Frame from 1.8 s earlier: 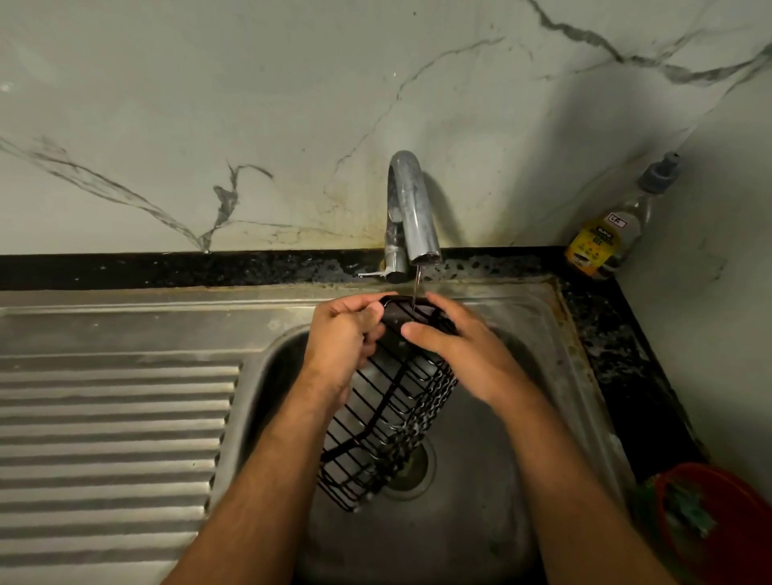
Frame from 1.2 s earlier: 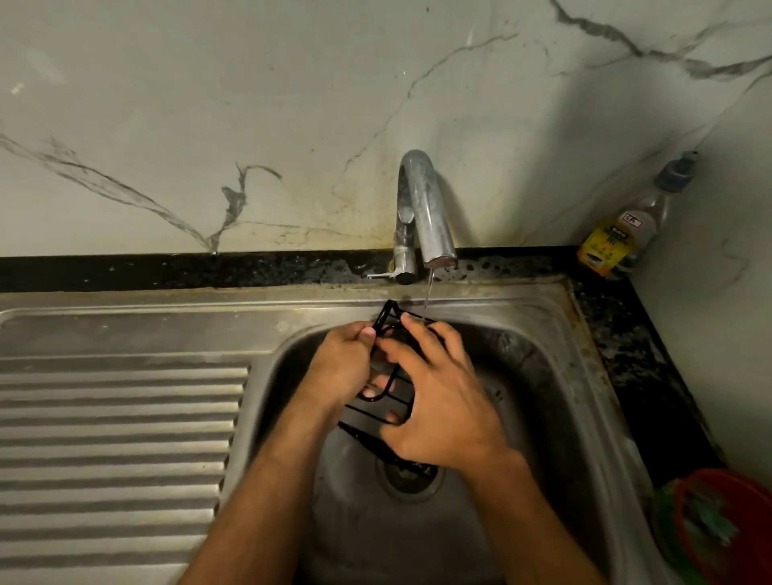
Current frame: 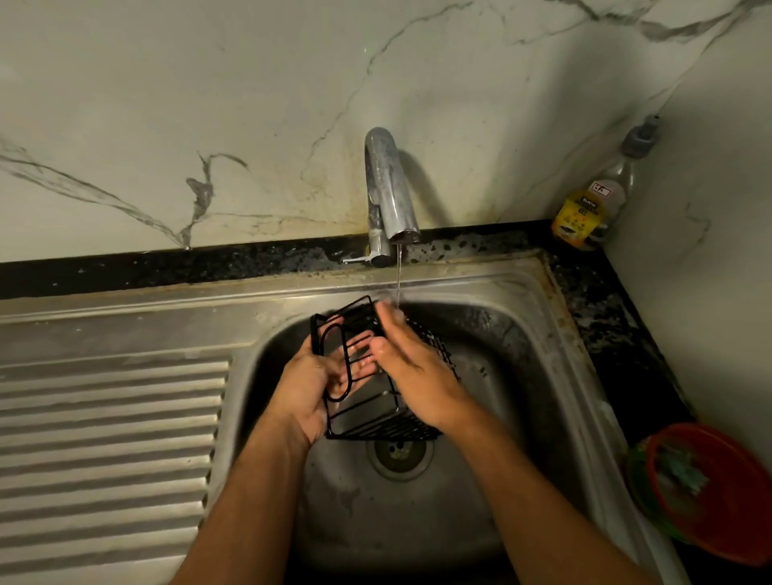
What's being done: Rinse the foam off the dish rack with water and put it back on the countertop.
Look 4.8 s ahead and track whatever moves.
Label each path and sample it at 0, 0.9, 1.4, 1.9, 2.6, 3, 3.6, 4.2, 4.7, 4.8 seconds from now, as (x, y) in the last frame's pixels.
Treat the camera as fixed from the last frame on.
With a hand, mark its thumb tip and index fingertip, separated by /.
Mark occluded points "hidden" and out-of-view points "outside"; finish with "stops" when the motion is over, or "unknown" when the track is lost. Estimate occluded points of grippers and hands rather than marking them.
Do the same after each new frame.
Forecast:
black wire dish rack: (380, 374) (392, 381) (396, 388) (387, 380) (385, 369) (398, 367) (362, 368) (372, 360) (366, 352) (370, 346)
left hand: (347, 375)/(352, 325) (315, 340)/(335, 342) (310, 351)/(336, 357) (305, 340)/(333, 339) (315, 320)/(340, 326) (306, 327)/(341, 339) (294, 316)/(322, 335) (344, 273)/(345, 335) (353, 250)/(347, 271) (342, 254)/(338, 279)
right hand: (369, 337)/(373, 299) (340, 348)/(341, 314) (332, 363)/(330, 327) (349, 322)/(348, 298) (374, 330)/(371, 299) (418, 312)/(413, 320) (374, 306)/(373, 280) (397, 273)/(375, 286) (353, 305)/(372, 267) (350, 317)/(361, 277)

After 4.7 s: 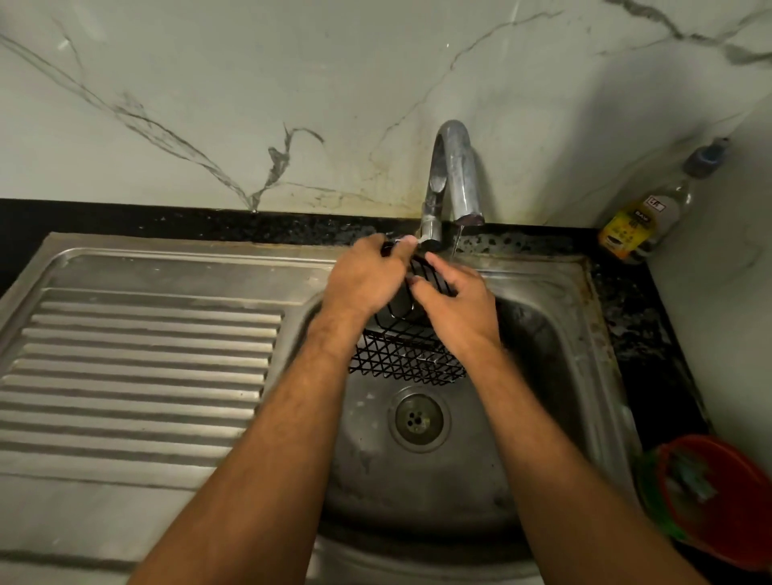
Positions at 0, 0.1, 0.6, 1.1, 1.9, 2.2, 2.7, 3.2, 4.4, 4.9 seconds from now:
black wire dish rack: (410, 323) (414, 319) (425, 331) (421, 331) (414, 332) (410, 337) (401, 334) (402, 345) (417, 328) (422, 329)
left hand: (413, 229)/(401, 249) (402, 232)/(393, 255) (377, 257)/(378, 262) (365, 260)/(357, 266) (343, 275)/(352, 281) (352, 280)/(360, 287) (340, 283)/(346, 287) (340, 288)/(348, 290) (324, 258)/(347, 291) (358, 273)/(348, 278)
right hand: (407, 278)/(425, 249) (402, 288)/(414, 256) (394, 307)/(403, 268) (431, 299)/(445, 271) (396, 308)/(395, 276) (449, 278)/(440, 255) (424, 281)/(425, 253) (392, 312)/(396, 282) (483, 301)/(501, 261) (483, 308)/(499, 275)

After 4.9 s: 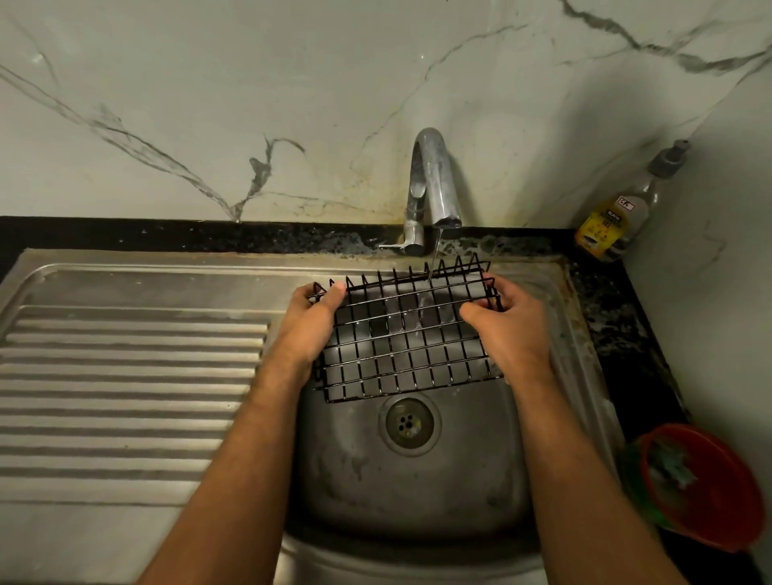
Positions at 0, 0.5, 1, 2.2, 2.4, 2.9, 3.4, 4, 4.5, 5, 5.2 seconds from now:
black wire dish rack: (408, 332) (450, 334) (446, 329) (406, 334) (407, 331) (399, 333) (409, 318) (410, 320) (421, 315) (426, 303) (426, 301)
left hand: (342, 279)/(333, 285) (383, 280)/(374, 256) (380, 294)/(345, 248) (453, 311)/(429, 286) (477, 341)/(484, 294) (470, 338)/(474, 290) (461, 350)/(462, 300) (461, 326)/(458, 287) (436, 331)/(444, 288) (383, 301)/(356, 294) (379, 299)/(361, 305)
right hand: (466, 309)/(480, 276) (521, 322)/(533, 302) (512, 323)/(520, 304) (466, 322)/(480, 291) (469, 314)/(477, 283) (462, 318)/(475, 289) (476, 311)/(484, 295) (469, 304)/(476, 292) (481, 302)/(494, 280) (489, 290)/(500, 261) (487, 279)/(521, 246)

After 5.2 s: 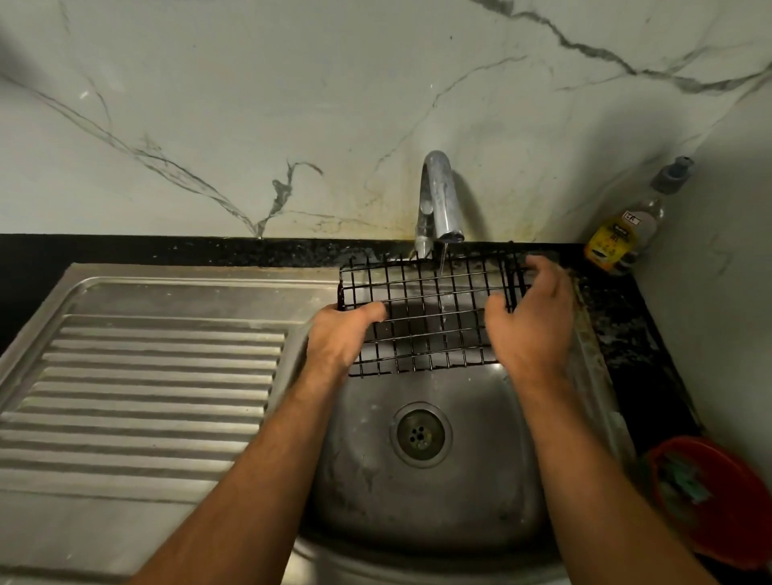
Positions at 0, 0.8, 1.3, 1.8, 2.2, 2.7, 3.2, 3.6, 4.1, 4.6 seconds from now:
black wire dish rack: (434, 311) (396, 305) (393, 316) (389, 324) (403, 332) (436, 334) (427, 327) (423, 347) (432, 373) (418, 371)
left hand: (389, 310)/(373, 316) (357, 310)/(346, 319) (357, 319)/(351, 329) (351, 335)/(350, 341) (353, 336)/(342, 328) (360, 303)/(349, 286) (364, 278)/(352, 277) (373, 274)/(364, 274) (487, 290)/(465, 271) (403, 287)/(422, 289)
right hand: (493, 290)/(526, 259) (441, 314)/(459, 273) (445, 296)/(480, 253) (435, 315)/(451, 257) (443, 342)/(491, 280) (477, 310)/(498, 314) (468, 315)/(487, 322) (445, 363)/(491, 308) (411, 359)/(454, 298) (419, 343)/(460, 326)

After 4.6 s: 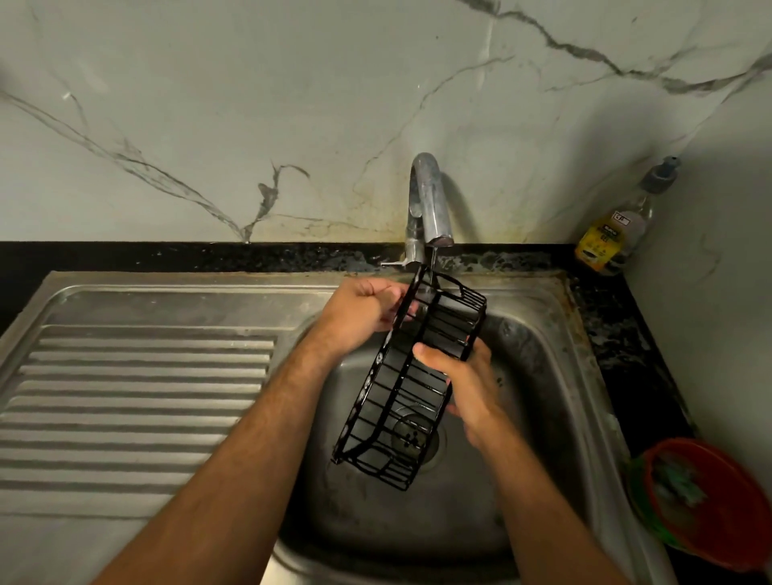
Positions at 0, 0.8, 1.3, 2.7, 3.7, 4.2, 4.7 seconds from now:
black wire dish rack: (410, 378) (432, 370) (451, 333) (441, 367) (410, 376) (406, 389) (419, 374)
left hand: (393, 293)/(413, 294) (414, 298)/(432, 285) (385, 331)/(401, 316) (406, 342)/(428, 342) (349, 378)/(365, 359) (353, 396)/(363, 381) (382, 346)/(391, 357)
right hand: (410, 350)/(452, 331) (428, 346)/(471, 310) (453, 310)/(476, 300) (424, 379)/(482, 311) (441, 432)/(435, 354) (409, 351)/(444, 308) (362, 407)/(394, 347)

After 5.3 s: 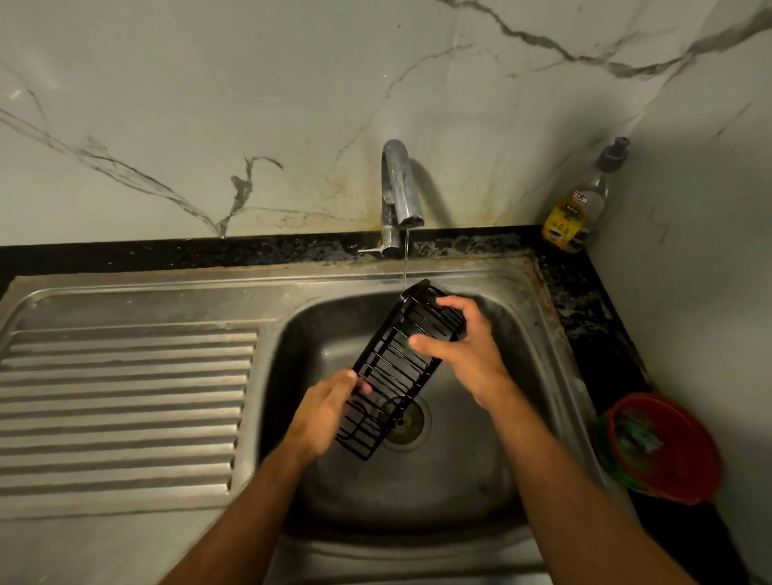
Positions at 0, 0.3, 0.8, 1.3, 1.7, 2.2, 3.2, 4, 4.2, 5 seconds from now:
black wire dish rack: (398, 368) (413, 367) (412, 356) (410, 366) (395, 368) (385, 339) (395, 346) (397, 344) (390, 341) (386, 345)
left hand: (354, 369)/(370, 397) (375, 341)/(395, 363) (371, 318)/(398, 320) (381, 308)/(405, 317) (357, 311)/(374, 331) (322, 298)/(336, 304) (365, 320)/(330, 300) (368, 334)/(319, 307) (369, 343)/(319, 296) (332, 334)/(330, 356)
right hand: (404, 346)/(430, 302) (395, 343)/(424, 294) (393, 392)/(413, 322) (388, 424)/(409, 336) (405, 280)/(387, 286) (411, 296)/(415, 273) (374, 315)/(364, 284) (352, 312)/(354, 279) (377, 317)/(367, 279) (413, 342)/(392, 291)

